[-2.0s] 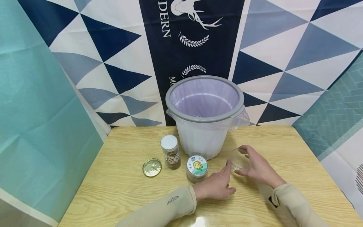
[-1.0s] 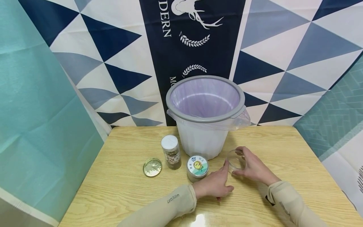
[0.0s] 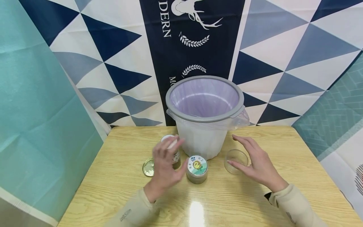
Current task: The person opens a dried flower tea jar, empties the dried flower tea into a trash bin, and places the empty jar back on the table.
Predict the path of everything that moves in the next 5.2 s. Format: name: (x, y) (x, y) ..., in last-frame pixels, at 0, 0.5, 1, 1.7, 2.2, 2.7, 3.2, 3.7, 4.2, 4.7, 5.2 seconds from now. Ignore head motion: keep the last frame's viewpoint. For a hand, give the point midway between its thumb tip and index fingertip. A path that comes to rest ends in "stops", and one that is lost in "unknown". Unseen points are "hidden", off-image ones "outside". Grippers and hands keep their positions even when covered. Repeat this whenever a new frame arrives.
tall clear tea jar with label: (172, 153) (172, 153) (172, 153) (174, 152) (173, 151) (173, 150) (178, 151) (182, 156) (185, 158) stops
white jar lid: (168, 141) (168, 141) (168, 141) (174, 142) (177, 143) (178, 141) (189, 143) (200, 148) (205, 151) stops
dried flower tea: (175, 162) (175, 162) (175, 162) (174, 158) (169, 155) (169, 155) (172, 156) hidden hidden hidden hidden
left hand: (191, 149) (164, 141) (173, 147) (184, 155) (182, 153) (182, 153) (184, 155) (189, 159) (191, 163) (191, 162) (190, 160)
right hand: (237, 149) (226, 143) (215, 119) (211, 118) (211, 118) (211, 119) (211, 127) (207, 141) (206, 150) stops

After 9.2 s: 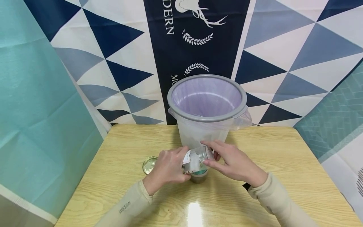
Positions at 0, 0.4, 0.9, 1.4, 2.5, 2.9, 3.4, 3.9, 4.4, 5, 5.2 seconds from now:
white jar lid: (209, 154) (210, 155) (210, 155) (210, 155) (211, 156) (212, 157) (213, 157) (215, 157) (220, 155) (230, 154) (234, 155)
right hand: (209, 152) (210, 153) (209, 152) (209, 153) (210, 151) (209, 156) (211, 159) (215, 157) (221, 155) (228, 154) (231, 154)

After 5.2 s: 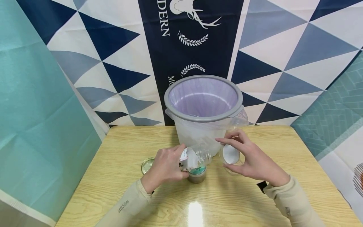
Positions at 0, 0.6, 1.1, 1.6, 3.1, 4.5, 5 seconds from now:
tall clear tea jar with label: (184, 160) (184, 159) (184, 159) (183, 159) (182, 158) (179, 155) (168, 141)
white jar lid: (230, 154) (242, 151) (252, 150) (255, 152) (255, 165) (251, 169) (251, 169)
dried flower tea: hidden hidden hidden hidden hidden (176, 161) (165, 149)
left hand: (192, 164) (193, 163) (193, 162) (192, 162) (191, 161) (188, 157) (177, 143)
right hand: (228, 153) (239, 150) (250, 149) (254, 150) (255, 165) (262, 139) (236, 111)

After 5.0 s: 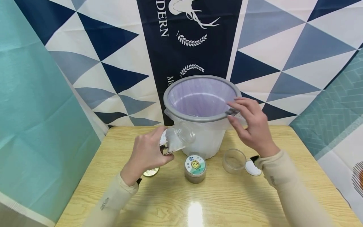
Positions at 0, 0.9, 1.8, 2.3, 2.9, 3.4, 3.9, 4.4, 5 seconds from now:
tall clear tea jar with label: (167, 141) (151, 119) (154, 77) (161, 67) (164, 67) (165, 66) (166, 64) (166, 64) (164, 61)
dried flower tea: (164, 149) (149, 129) hidden hidden hidden hidden (176, 70) stops
left hand: (176, 143) (160, 121) (159, 79) (166, 67) (170, 65) (171, 63) (171, 62) (171, 61) (171, 58)
right hand: (235, 110) (221, 117) stops

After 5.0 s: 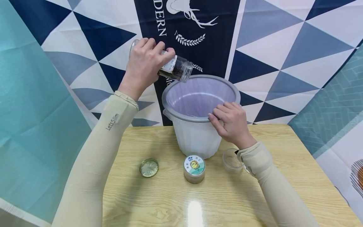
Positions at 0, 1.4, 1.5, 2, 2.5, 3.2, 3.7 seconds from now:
dried flower tea: (175, 69) (177, 74) (177, 74) (175, 74) (193, 90) (178, 76) hidden
left hand: (169, 57) (175, 51) (176, 51) (176, 50) (176, 49) (177, 49) (179, 51)

